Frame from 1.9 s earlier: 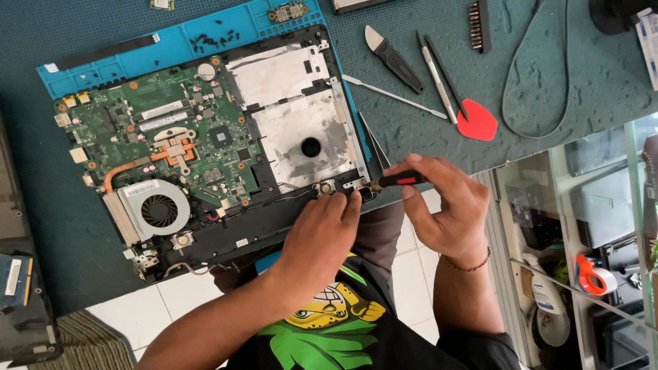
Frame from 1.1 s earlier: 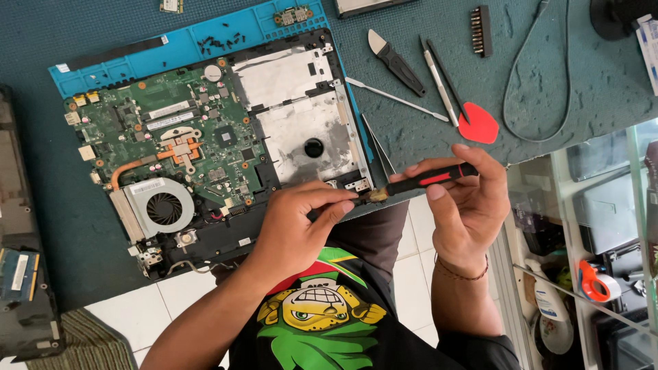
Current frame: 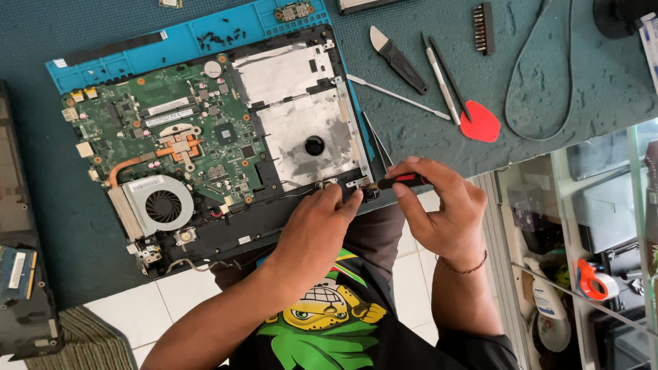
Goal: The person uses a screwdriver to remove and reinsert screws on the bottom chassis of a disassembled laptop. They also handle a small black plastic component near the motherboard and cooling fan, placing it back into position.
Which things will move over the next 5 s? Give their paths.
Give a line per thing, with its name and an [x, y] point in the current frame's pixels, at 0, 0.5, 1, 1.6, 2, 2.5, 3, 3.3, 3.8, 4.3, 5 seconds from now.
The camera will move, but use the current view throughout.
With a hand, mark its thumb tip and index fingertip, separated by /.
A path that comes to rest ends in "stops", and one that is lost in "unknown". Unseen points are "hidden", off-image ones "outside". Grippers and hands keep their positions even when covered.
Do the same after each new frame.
black and red screwdriver: [397, 182] [381, 186] [374, 197] [375, 194] [376, 193] [390, 192] [393, 191] [387, 192] stops
right hand: [393, 182]/[408, 159] [379, 188]/[375, 170] [358, 187]/[377, 191] [360, 191]/[363, 188] [371, 203]/[374, 181] [353, 186]/[408, 197] [361, 183]/[405, 192] [389, 203]/[385, 186] [374, 199]/[390, 193] [364, 193]/[408, 200] [382, 203]/[383, 180]

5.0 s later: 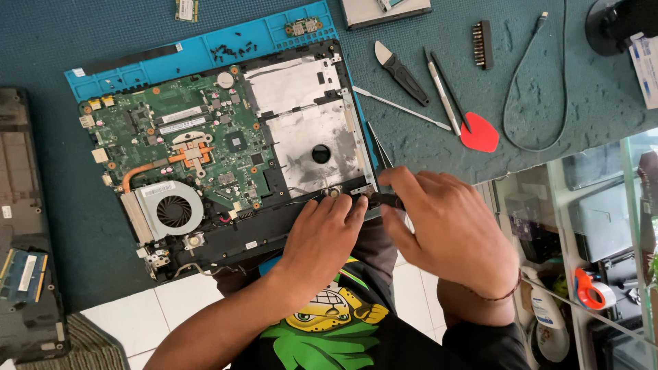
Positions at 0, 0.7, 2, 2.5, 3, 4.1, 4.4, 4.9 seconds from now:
right hand: [387, 209]/[388, 186] [371, 200]/[414, 202] [374, 194]/[417, 198] [368, 200]/[411, 204] [366, 203]/[390, 190] [386, 207]/[396, 194] [383, 212]/[385, 189] [386, 200]/[403, 190]

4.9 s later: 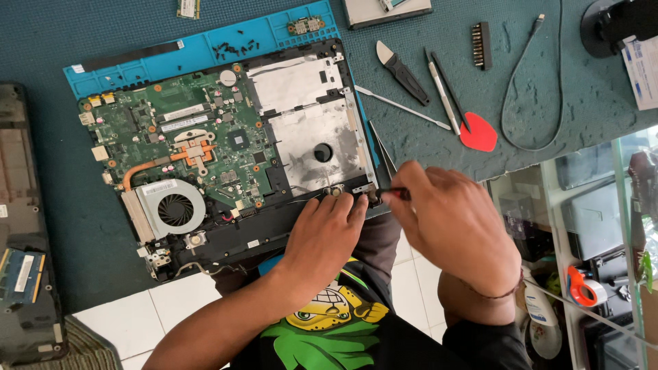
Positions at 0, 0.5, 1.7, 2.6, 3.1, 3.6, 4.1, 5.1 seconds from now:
black and red screwdriver: [396, 193] [392, 197] [399, 191] [421, 210] [422, 211] [417, 198] [411, 193] [407, 192]
left hand: [343, 223]/[362, 197] [345, 223]/[361, 197] [345, 223]/[364, 195] [348, 218]/[338, 210] [349, 226]/[340, 220] [368, 211]/[364, 193] [372, 216]/[365, 194] [346, 213]/[365, 194]
right hand: [389, 199]/[406, 189] [385, 204]/[403, 192] [388, 195]/[406, 189] [435, 218]/[439, 205] [440, 220]/[444, 203] [426, 197]/[425, 195] [414, 192]/[418, 190] [412, 193]/[413, 188]

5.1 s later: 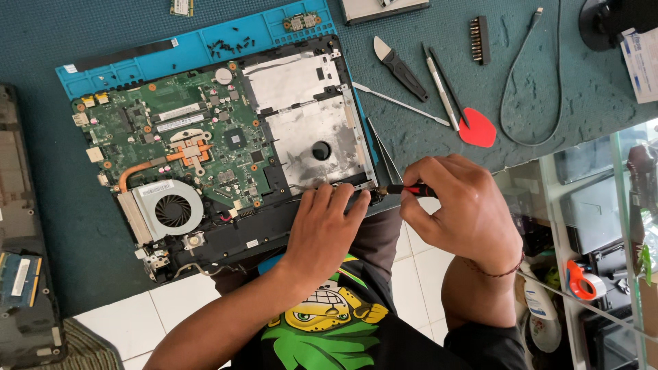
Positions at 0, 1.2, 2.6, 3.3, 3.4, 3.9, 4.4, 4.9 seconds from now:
black and red screwdriver: [407, 190] [401, 193] [394, 198] [400, 196] [399, 198] [406, 194] stops
right hand: [412, 191]/[413, 185] [409, 207]/[402, 174] [397, 210]/[391, 185] [393, 208]/[412, 185] [404, 211]/[404, 187] [388, 195]/[429, 195] [401, 211]/[400, 180] [395, 197]/[416, 196]

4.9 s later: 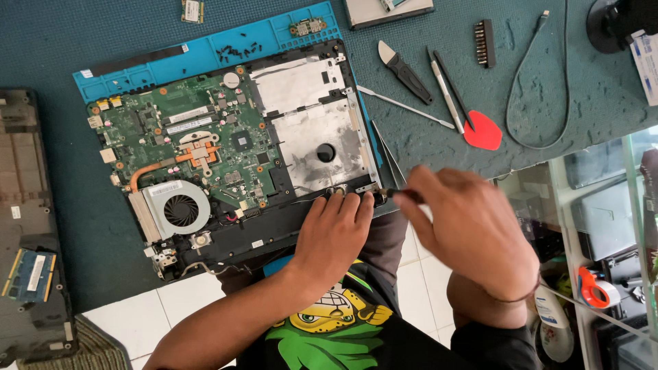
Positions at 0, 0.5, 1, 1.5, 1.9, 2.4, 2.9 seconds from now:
right hand: [398, 199]/[419, 197] [387, 194]/[428, 194] [395, 205]/[395, 180] [393, 199]/[406, 196] [390, 197]/[408, 191] [394, 202]/[401, 181] [393, 202]/[406, 193]

